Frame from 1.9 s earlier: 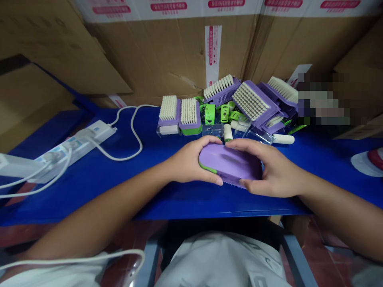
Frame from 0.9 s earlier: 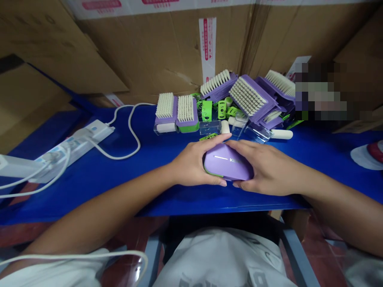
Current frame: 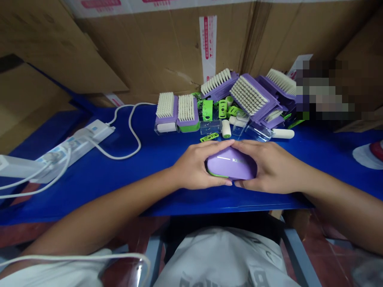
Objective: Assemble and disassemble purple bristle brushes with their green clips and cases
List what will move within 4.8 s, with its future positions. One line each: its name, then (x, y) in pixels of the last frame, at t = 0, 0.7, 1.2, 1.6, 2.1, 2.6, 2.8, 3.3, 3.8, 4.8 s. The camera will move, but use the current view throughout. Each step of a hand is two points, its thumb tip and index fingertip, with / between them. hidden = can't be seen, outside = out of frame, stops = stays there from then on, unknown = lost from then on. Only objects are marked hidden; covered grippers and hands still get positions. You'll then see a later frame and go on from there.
purple bristle brush body: (232, 164) (232, 163) (237, 178) (240, 157) (222, 137) (217, 149) (217, 153) (220, 158) (224, 163) (219, 153)
green end cap: (217, 175) (211, 176) (206, 177) (211, 135) (227, 148) (242, 160) (237, 166) (236, 171) (230, 179) (234, 159)
left hand: (231, 188)/(239, 142) (228, 184)/(229, 126) (228, 189)/(238, 158) (221, 173)/(217, 127) (214, 146)/(211, 125) (211, 146)/(214, 135) (217, 179)/(219, 139) (220, 177)/(224, 143) (222, 181)/(227, 148) (223, 172)/(214, 143)
right hand: (236, 181)/(226, 153) (242, 174)/(229, 144) (239, 185)/(230, 159) (237, 162)/(238, 125) (242, 142)/(243, 119) (237, 169)/(236, 123) (233, 175)/(233, 127) (231, 178)/(228, 123) (235, 182)/(224, 134) (228, 170)/(219, 134)

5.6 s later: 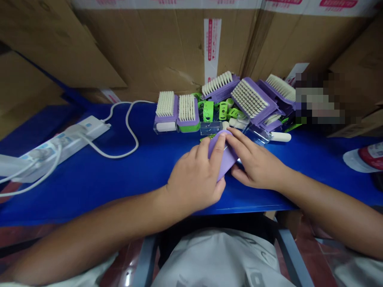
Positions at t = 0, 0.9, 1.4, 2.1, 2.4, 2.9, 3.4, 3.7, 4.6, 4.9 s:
purple bristle brush body: (223, 157) (224, 156) (221, 164) (214, 154) (214, 151) (214, 145) (213, 148) (217, 151) (199, 126) (213, 139)
green end cap: hidden (242, 145) (245, 159) (248, 150) (249, 150) (251, 145) (251, 145) (249, 149) (233, 152) (234, 156)
left hand: (219, 173)/(223, 136) (212, 174)/(217, 137) (208, 170)/(228, 147) (202, 164)/(222, 137) (202, 162)/(221, 134) (202, 159)/(220, 125) (210, 163)/(208, 126) (211, 169)/(208, 136) (211, 154)/(182, 106) (207, 167)/(190, 114)
right hand: (232, 166)/(222, 134) (237, 166)/(226, 132) (236, 174)/(226, 145) (237, 172)/(233, 130) (237, 172)/(234, 128) (237, 169)/(238, 123) (237, 170)/(239, 125) (237, 174)/(235, 130) (233, 170)/(225, 135) (236, 179)/(246, 127)

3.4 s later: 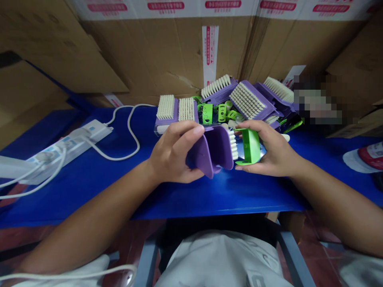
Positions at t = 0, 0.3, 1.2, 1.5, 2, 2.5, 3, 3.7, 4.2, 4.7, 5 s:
purple bristle brush body: (211, 150) (214, 153) (196, 128) (210, 141) (229, 136) (250, 106) (239, 109) (236, 110) (230, 115) (226, 118) (221, 119)
green end cap: (248, 147) (247, 150) (231, 153) (232, 158) (235, 168) (232, 155) (221, 142) (229, 149) (227, 144) stops
left hand: (208, 164)/(205, 128) (209, 170)/(204, 138) (209, 156)/(179, 110) (206, 168)/(187, 117) (213, 153)/(204, 114) (225, 192)/(233, 174) (228, 194)/(236, 159) (223, 171)/(221, 147) (225, 174)/(223, 144) stops
right hand: (235, 171)/(236, 127) (235, 175)/(232, 132) (232, 171)/(224, 137) (234, 180)/(241, 129) (257, 147)/(238, 119) (259, 132)/(268, 94) (256, 127)/(271, 105) (251, 128)/(260, 125) (239, 137)/(247, 132) (230, 146)/(232, 137) (234, 140)/(225, 133)

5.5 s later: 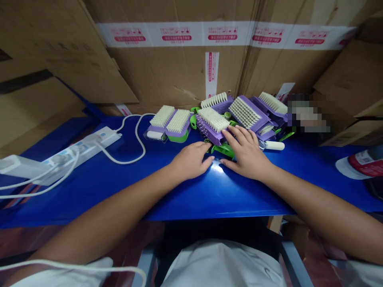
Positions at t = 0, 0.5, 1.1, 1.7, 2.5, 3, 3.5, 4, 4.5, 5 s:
purple bristle brush with white roller and clear cover: (161, 122) (161, 122) (163, 116) (163, 118) hidden hidden (152, 78) (164, 147) (172, 176) (181, 183)
left hand: (212, 157)/(212, 147) (207, 150)/(203, 150) (167, 117)/(158, 104) (167, 125)/(158, 113) unknown
right hand: (222, 159)/(222, 132) (222, 151)/(219, 138) (224, 161)/(223, 160) (225, 161)/(224, 161) (224, 161)/(224, 162) (225, 160)/(226, 161) (226, 160)/(226, 161) (227, 159)/(227, 159) (229, 151)/(226, 136) (212, 144)/(222, 117)

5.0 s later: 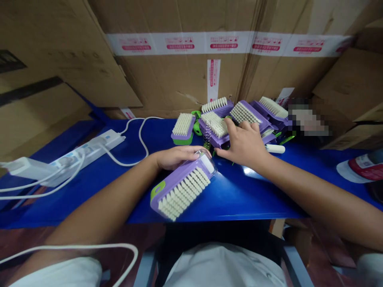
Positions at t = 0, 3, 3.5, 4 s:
purple bristle brush body: (215, 128) (164, 119) (166, 119) (162, 122)
purple bristle brush with white roller and clear cover: (183, 186) (195, 178) (195, 178) hidden
left hand: (203, 158)/(210, 158) (167, 129)/(164, 120) (163, 127)/(160, 111) unknown

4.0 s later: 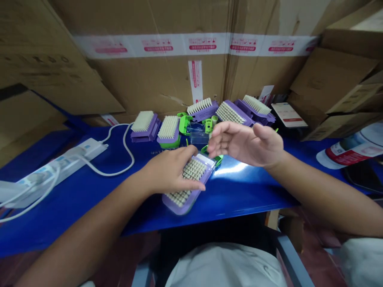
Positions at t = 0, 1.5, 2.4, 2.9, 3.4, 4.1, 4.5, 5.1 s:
purple bristle brush with white roller and clear cover: hidden (196, 158) (199, 163) (198, 167) (197, 167) (198, 165) (200, 166) (202, 171)
right hand: (252, 127)/(214, 137) (211, 172)/(207, 139) (211, 176)/(205, 150) (211, 178)/(204, 154) (212, 177)/(204, 153) (210, 177)/(206, 150) (210, 179)/(204, 148) (210, 187)/(207, 154)

